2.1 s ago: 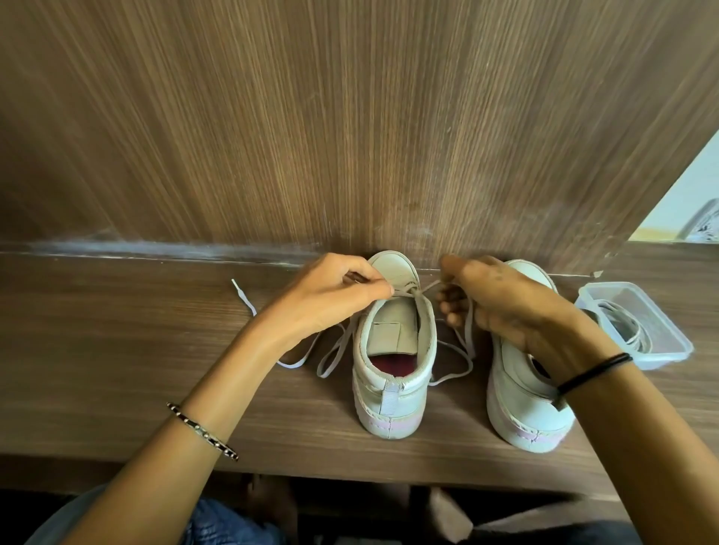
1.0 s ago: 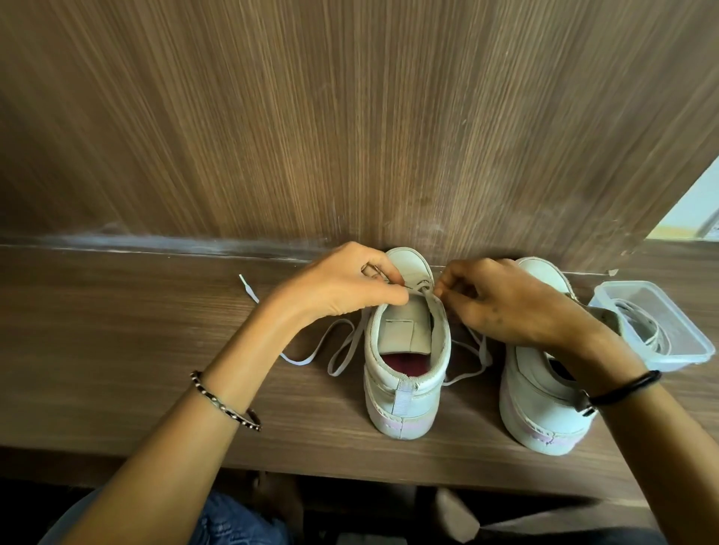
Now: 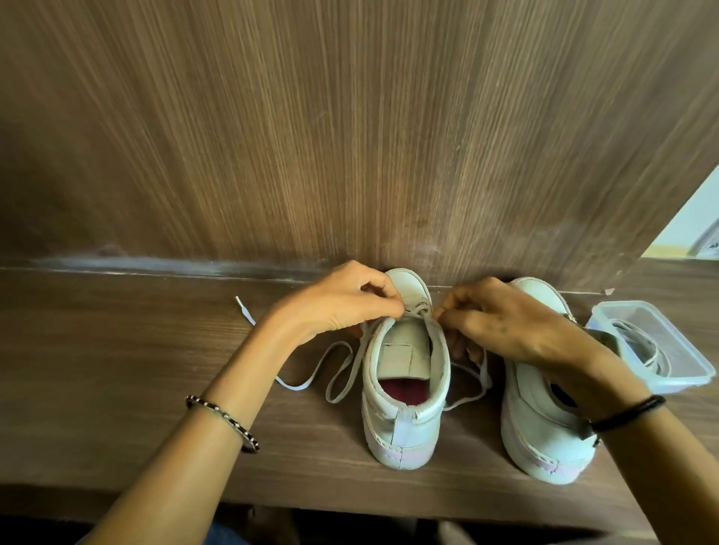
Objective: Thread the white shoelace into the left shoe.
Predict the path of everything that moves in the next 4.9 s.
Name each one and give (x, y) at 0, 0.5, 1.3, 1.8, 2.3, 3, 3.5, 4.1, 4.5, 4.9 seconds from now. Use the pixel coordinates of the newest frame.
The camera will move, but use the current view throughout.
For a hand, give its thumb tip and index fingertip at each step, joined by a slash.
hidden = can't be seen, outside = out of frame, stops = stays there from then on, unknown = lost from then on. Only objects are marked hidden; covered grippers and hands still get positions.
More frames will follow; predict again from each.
left hand: (401, 311)/(402, 314) (408, 322)/(414, 317) (408, 316)/(403, 317) (388, 306)/(401, 310) (403, 321)/(410, 320) (418, 314)/(394, 327) (409, 304)/(394, 323) (419, 298)/(399, 310) (406, 295)/(398, 312) (384, 288)/(390, 301)
right hand: (437, 311)/(436, 330) (428, 323)/(427, 320) (436, 317)/(428, 316) (433, 321)/(423, 314) (429, 321)/(420, 314) (424, 307)/(432, 332) (431, 306)/(428, 334) (424, 313)/(427, 328) (431, 308)/(436, 322) (438, 298)/(439, 333)

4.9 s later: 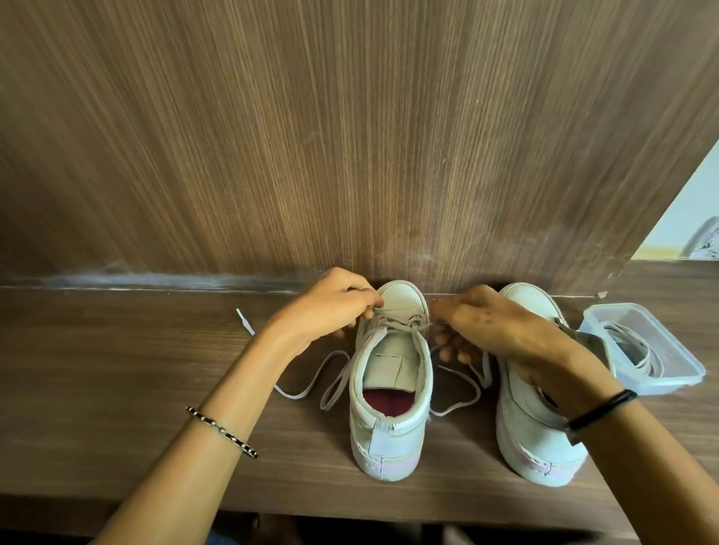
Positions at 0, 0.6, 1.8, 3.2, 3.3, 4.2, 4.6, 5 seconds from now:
white shoelace: (400, 323) (398, 323) (396, 324) (390, 302) (390, 304) (374, 324) (390, 322) (402, 319)
left hand: (378, 297)/(384, 310) (397, 330)/(384, 327) (367, 308)/(364, 325) (363, 212)/(360, 238) (365, 210)/(369, 244) (324, 216)/(342, 245) (362, 248)/(355, 257) (385, 352)/(367, 347)
right hand: (430, 306)/(431, 340) (416, 306)/(432, 343) (413, 327)/(449, 340) (500, 192)/(524, 227) (506, 195)/(524, 226) (485, 207)/(493, 233) (518, 203)/(536, 218) (425, 258)/(443, 274)

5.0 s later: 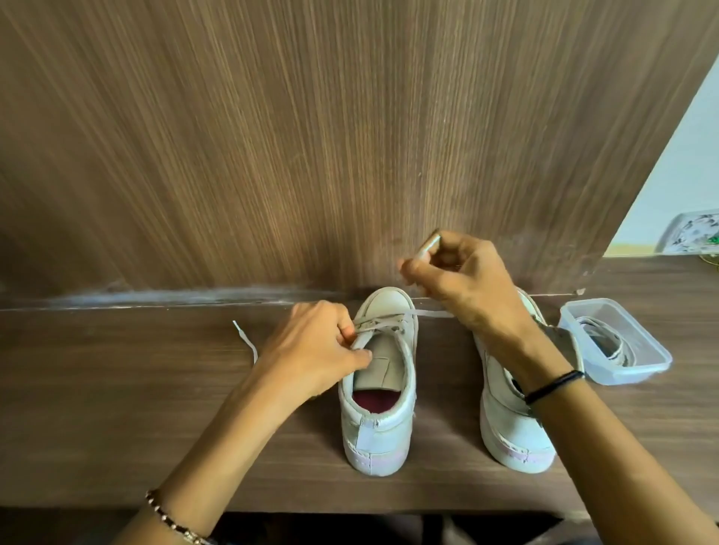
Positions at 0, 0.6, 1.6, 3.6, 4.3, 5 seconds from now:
white shoelace: (385, 321) (373, 320) (364, 328) (346, 329) (363, 327) (360, 326)
left hand: (371, 354)/(354, 349) (358, 335)/(362, 339) (353, 336)/(360, 340) (185, 247)/(189, 243) (362, 325)/(358, 341) (350, 326)/(336, 340)
right hand: (404, 264)/(421, 278) (379, 313)/(376, 307) (375, 327)/(371, 334) (364, 361)/(401, 316) (372, 348)/(392, 310) (377, 309)/(386, 328)

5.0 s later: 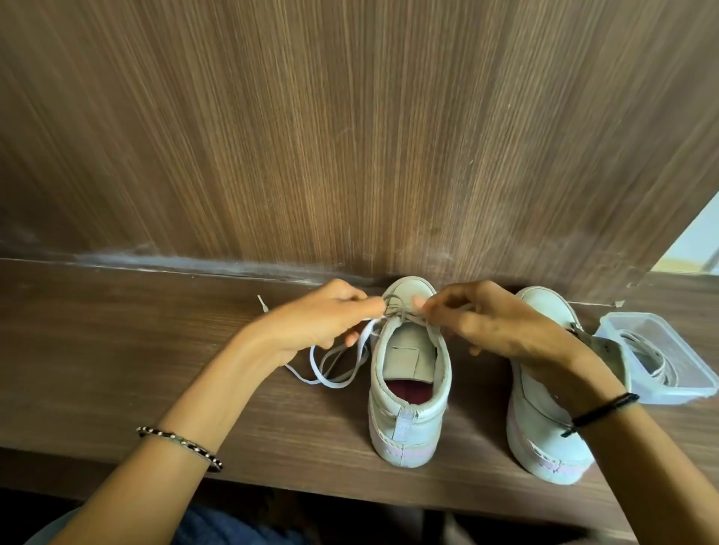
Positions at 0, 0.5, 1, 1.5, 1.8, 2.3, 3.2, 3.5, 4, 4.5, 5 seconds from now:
white shoelace: (393, 315) (380, 319) (378, 322) (394, 323) (396, 323) (393, 324) (393, 323) (394, 322) (393, 323) (397, 323) (399, 322)
right hand: (414, 299)/(419, 319) (421, 320)/(413, 319) (431, 302)/(417, 316) (414, 325)/(401, 322) (414, 332)/(398, 322) (400, 331)/(393, 323) (397, 328)/(395, 323) (403, 327)/(398, 327) (397, 333)/(397, 335) (408, 344)/(404, 314) (415, 339)/(412, 308)

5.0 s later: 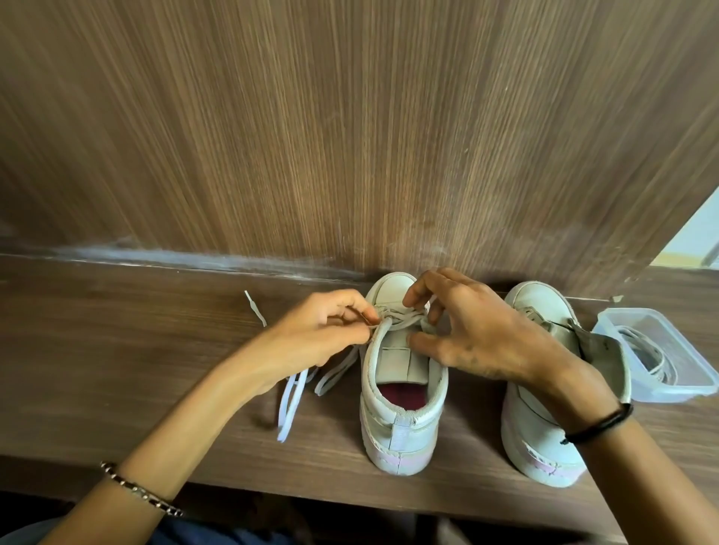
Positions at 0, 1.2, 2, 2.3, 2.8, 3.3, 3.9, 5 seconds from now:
white shoelace: (390, 318) (390, 319) (385, 318) (386, 320) (388, 317) (380, 321) (373, 320) (390, 311)
left hand: (371, 332)/(384, 326) (378, 314)/(365, 336) (371, 322)/(373, 341) (377, 319)/(362, 343) (375, 314)/(372, 333) (354, 329)/(347, 352) (365, 313)/(356, 330) (383, 235)/(395, 226)
right hand: (406, 336)/(404, 304) (403, 337)/(413, 308) (414, 312)/(412, 308) (413, 306)/(417, 309) (408, 310)/(408, 313) (404, 297)/(393, 305) (405, 284)/(386, 290) (406, 227)/(388, 260)

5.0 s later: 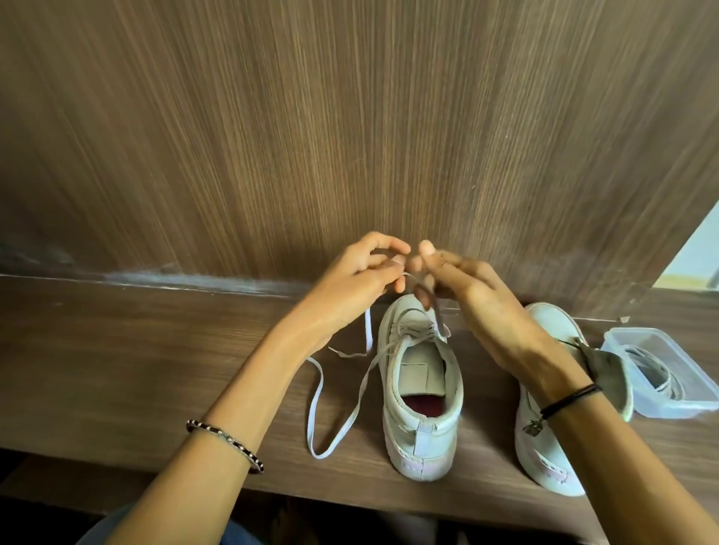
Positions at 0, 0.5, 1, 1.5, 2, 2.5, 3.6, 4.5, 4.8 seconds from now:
white shoelace: (410, 328) (418, 321) (422, 329) (410, 334) (413, 331) (416, 340) (438, 340) (440, 342) (440, 331)
left hand: (403, 261)/(413, 253) (389, 264)/(397, 262) (359, 252)/(368, 260) (396, 271)/(399, 266) (425, 271)/(427, 276) (444, 325)/(434, 327) (422, 343)/(434, 313) (438, 341)/(443, 340) (440, 337)/(444, 306)
right hand: (423, 254)/(407, 283) (413, 262)/(396, 252) (478, 245)/(466, 270) (417, 343)/(437, 339) (449, 340)/(443, 348) (448, 343)/(444, 345) (459, 345)/(448, 338) (457, 345)/(447, 342) (464, 355)/(449, 344)

